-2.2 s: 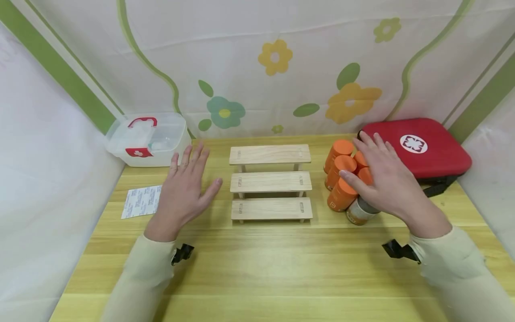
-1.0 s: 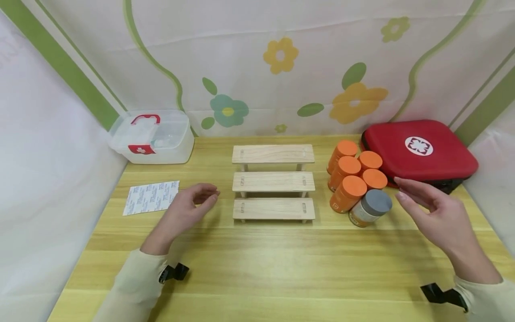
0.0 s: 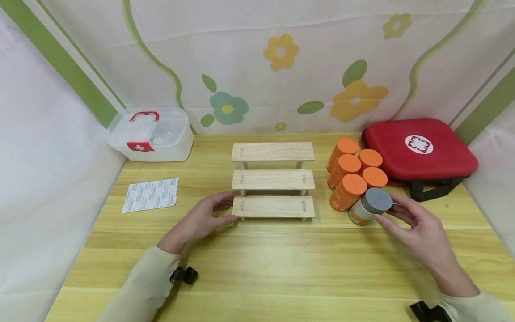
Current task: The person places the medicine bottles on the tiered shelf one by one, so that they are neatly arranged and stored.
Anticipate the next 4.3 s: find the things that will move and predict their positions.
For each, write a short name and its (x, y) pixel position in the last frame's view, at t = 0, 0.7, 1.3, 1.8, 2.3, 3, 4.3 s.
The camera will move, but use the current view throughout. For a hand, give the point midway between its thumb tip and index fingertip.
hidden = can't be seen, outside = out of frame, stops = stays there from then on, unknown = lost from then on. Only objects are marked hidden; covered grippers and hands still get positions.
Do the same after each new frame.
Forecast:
gray-capped medicine bottle: (370, 206) (370, 205) (374, 207) (371, 203) (355, 194) (331, 171) (289, 146)
right hand: (384, 210) (381, 209) (388, 212) (385, 210) (370, 201) (345, 176) (298, 144)

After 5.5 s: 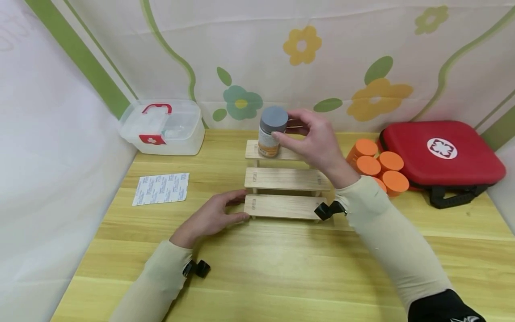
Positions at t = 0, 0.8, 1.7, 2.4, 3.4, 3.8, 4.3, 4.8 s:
gray-capped medicine bottle: (272, 131) (260, 130) stops
right hand: (278, 126) (264, 123) (272, 126) (305, 139) (357, 168) (376, 175) (402, 184) (413, 188)

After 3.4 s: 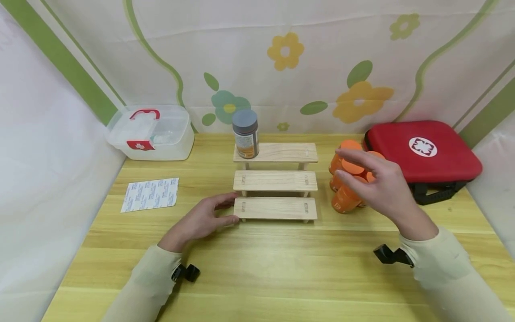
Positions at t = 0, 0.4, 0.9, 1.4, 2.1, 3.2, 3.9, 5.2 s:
large orange medicine bottle: (374, 184) (374, 184) (374, 184) (374, 184) (375, 186) (383, 184) (400, 178) (373, 149)
right hand: (340, 167) (359, 174) (384, 182) (395, 185) (381, 187) (392, 185) (412, 179) (384, 147)

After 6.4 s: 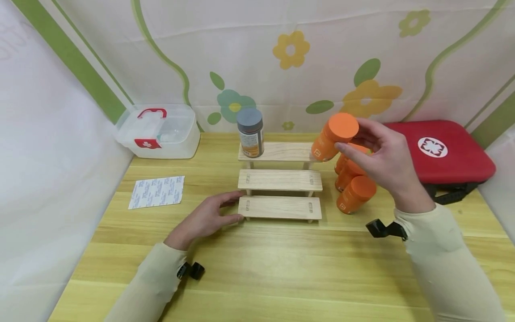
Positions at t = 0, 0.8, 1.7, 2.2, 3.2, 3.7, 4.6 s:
large orange medicine bottle: (334, 137) (315, 135) stops
right hand: (345, 135) (322, 130) (326, 130) (348, 144) (379, 179) (372, 189) (363, 195)

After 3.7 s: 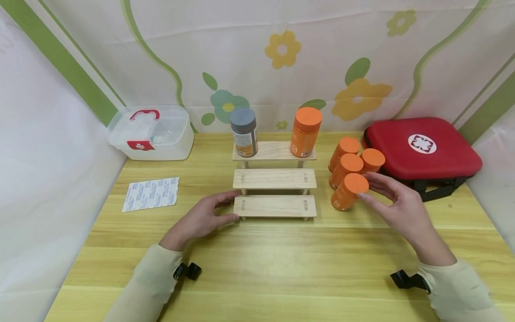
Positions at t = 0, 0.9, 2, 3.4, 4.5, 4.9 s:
orange medicine bottle: (349, 191) (349, 191) (352, 182) (312, 168) (272, 163) (260, 162)
right hand: (364, 186) (356, 191) (363, 184) (322, 168) (278, 163) (264, 161)

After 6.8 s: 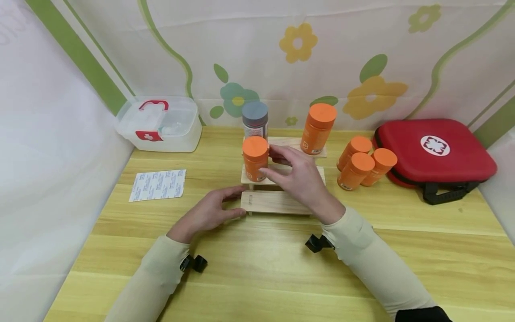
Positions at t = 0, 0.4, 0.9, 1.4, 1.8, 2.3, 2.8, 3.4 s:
right hand: (264, 160) (278, 163) (299, 168) (325, 173) (348, 176) (371, 175) (382, 173) (371, 171)

